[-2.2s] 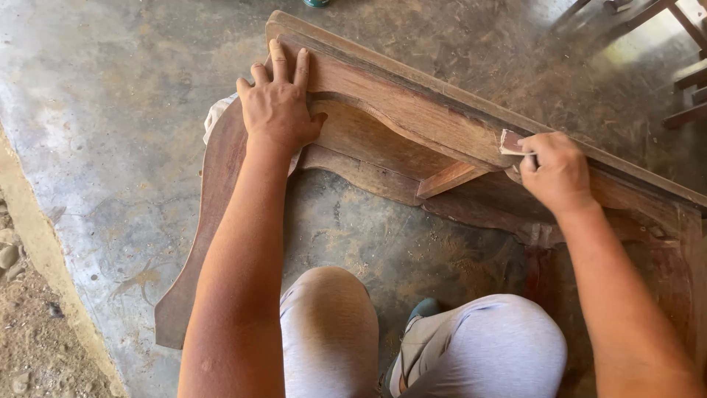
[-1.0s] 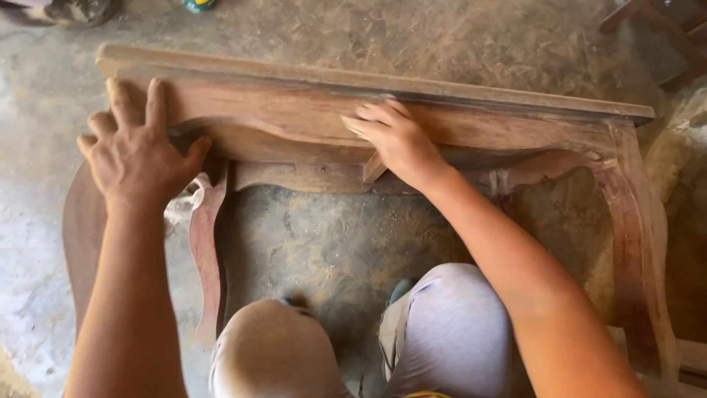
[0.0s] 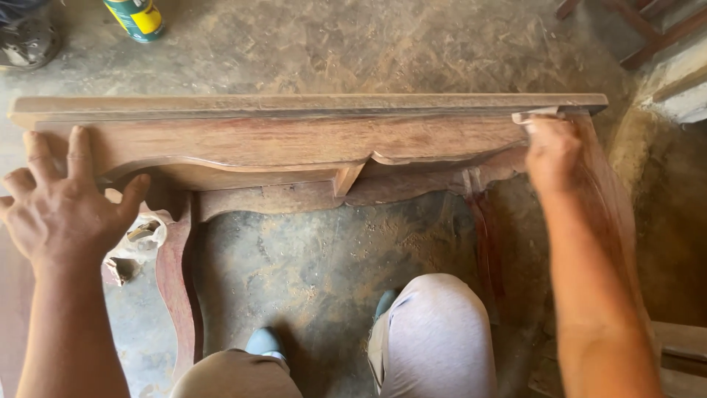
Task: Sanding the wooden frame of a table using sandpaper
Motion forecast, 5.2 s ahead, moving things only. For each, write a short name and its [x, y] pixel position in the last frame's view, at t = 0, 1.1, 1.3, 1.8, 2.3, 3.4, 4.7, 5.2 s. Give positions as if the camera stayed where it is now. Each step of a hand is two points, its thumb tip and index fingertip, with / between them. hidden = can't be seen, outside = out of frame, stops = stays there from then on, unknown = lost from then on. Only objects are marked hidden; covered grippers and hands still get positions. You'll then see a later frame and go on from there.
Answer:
folded piece of sandpaper: [535, 116] [559, 121] [562, 119] [578, 124] [557, 127] [236, 134] [300, 162] [250, 166]
left hand: [144, 178]/[70, 124] [134, 173]/[71, 126] [141, 168]/[74, 124] [144, 170]/[74, 123] [147, 171]/[75, 124] [78, 168]/outside [87, 171]/[16, 150] [85, 168]/[13, 146]
right hand: [539, 125]/[529, 120] [573, 129]/[571, 119] [568, 128]/[559, 117] [584, 140]/[578, 120] [563, 139]/[559, 123] [253, 135]/[219, 134] [297, 168]/[281, 162] [246, 167]/[232, 168]

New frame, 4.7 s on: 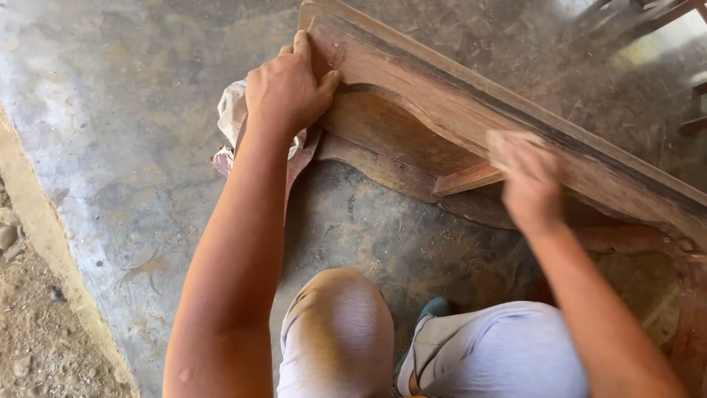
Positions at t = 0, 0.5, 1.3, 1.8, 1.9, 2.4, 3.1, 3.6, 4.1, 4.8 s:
folded piece of sandpaper: [510, 145] [466, 129] [445, 99] [475, 123] [567, 171] [578, 137] [438, 98] [584, 169] [672, 201] [657, 192]
left hand: [332, 74]/[293, 32] [333, 71]/[294, 28] [295, 53]/[301, 69] [307, 62]/[310, 52] [310, 58]/[310, 57] [303, 59]/[300, 38] [303, 57]/[291, 21] [322, 57]/[303, 21] [324, 62]/[302, 30] [292, 62]/[268, 47]
right hand: [507, 148]/[488, 138] [459, 129]/[452, 125] [454, 106]/[436, 95] [474, 124]/[461, 120] [579, 187]/[565, 163] [606, 150]/[619, 140] [430, 112]/[423, 95] [571, 190]/[577, 164] [661, 206]/[670, 201] [641, 205]/[640, 195]

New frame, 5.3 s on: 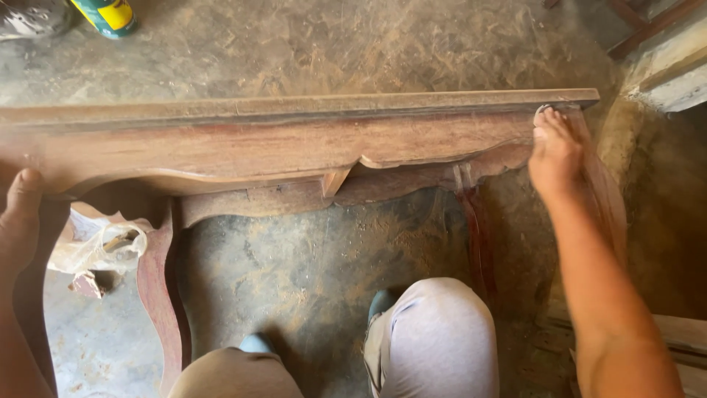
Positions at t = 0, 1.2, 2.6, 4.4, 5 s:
folded piece of sandpaper: [544, 113] [494, 118] [279, 145] hidden [238, 122]
left hand: [32, 174]/[77, 162] [57, 165]/[11, 148] unknown
right hand: [546, 139]/[540, 118] [486, 139]/[487, 121] [275, 166]/[267, 158] unknown

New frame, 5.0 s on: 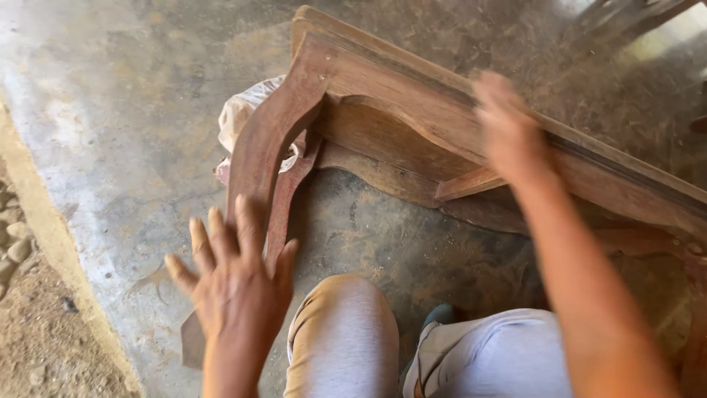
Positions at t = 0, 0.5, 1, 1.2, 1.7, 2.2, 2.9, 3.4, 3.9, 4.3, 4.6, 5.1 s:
folded piece of sandpaper: [484, 97] [334, 18] [457, 76] [303, 15] [405, 56] [496, 88] [557, 125] [605, 149] [655, 166] [705, 189] outside outside
left hand: [296, 238]/[242, 197] [300, 94]/[266, 49] [284, 82]/[263, 60] [286, 84]/[263, 59] [284, 79]/[264, 59] [285, 76]/[265, 57] [282, 85]/[267, 65] [284, 104]/[246, 71] [271, 98]/[262, 97] [266, 96]/[269, 96] [255, 104]/[270, 94] [280, 105]/[271, 110]
right hand: [483, 108]/[468, 79] [342, 29]/[332, 12] [463, 89]/[447, 70] [317, 25]/[298, 8] [411, 62]/[394, 44] [499, 95]/[478, 70] [568, 144]/[553, 108] [603, 169]/[603, 146] [651, 182]/[653, 163] [702, 189]/[701, 185] outside outside

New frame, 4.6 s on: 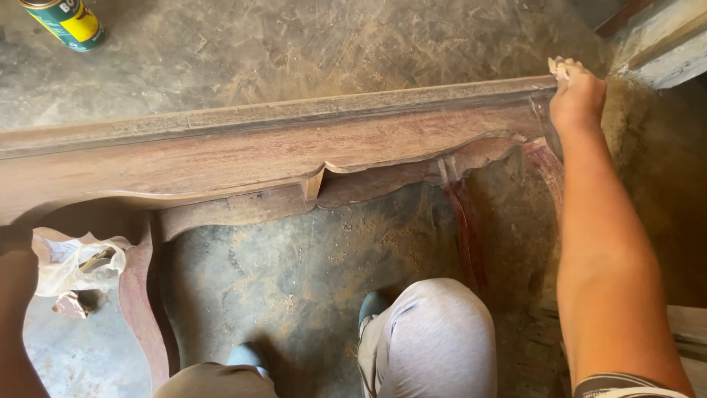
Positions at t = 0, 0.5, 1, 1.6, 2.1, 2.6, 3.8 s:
folded piece of sandpaper: [562, 71] [567, 70] [550, 86] [558, 70] [569, 81] [529, 97] [47, 128]
left hand: [12, 234]/[34, 210] [24, 230]/[20, 238] [37, 222]/outside [21, 221]/[15, 223] [27, 216]/[25, 217] [22, 211]/[19, 211] outside
right hand: [562, 78]/[561, 67] [561, 77]/[558, 74] [549, 95]/[541, 83] [565, 90]/[556, 72] [574, 97]/[569, 87] [544, 117]/[535, 95] [65, 149]/[27, 131]

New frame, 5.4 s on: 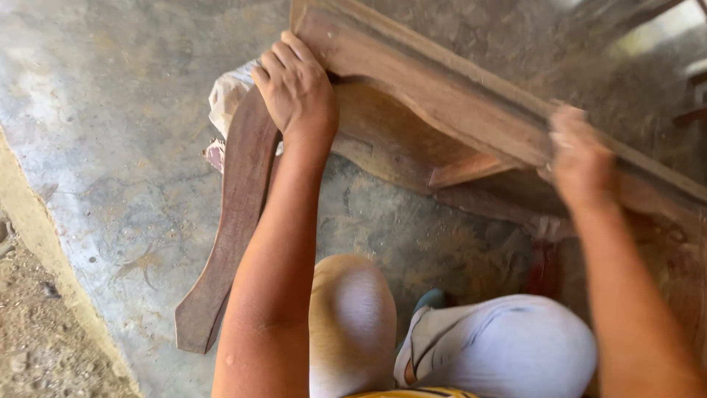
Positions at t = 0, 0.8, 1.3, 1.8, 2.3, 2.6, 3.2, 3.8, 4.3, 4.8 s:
folded piece of sandpaper: [561, 119] [571, 132] [577, 139] [634, 160] [683, 189] outside [651, 173] [698, 189] outside [698, 183]
left hand: [297, 57]/[281, 36] [284, 80]/[298, 77] [282, 93]/[259, 45] [293, 89]/[265, 55] [297, 83]/[267, 73] [283, 81]/[278, 90] [272, 93]/[269, 88] [282, 83]/[278, 87] [285, 82]/[281, 87] [294, 83]/[270, 80]

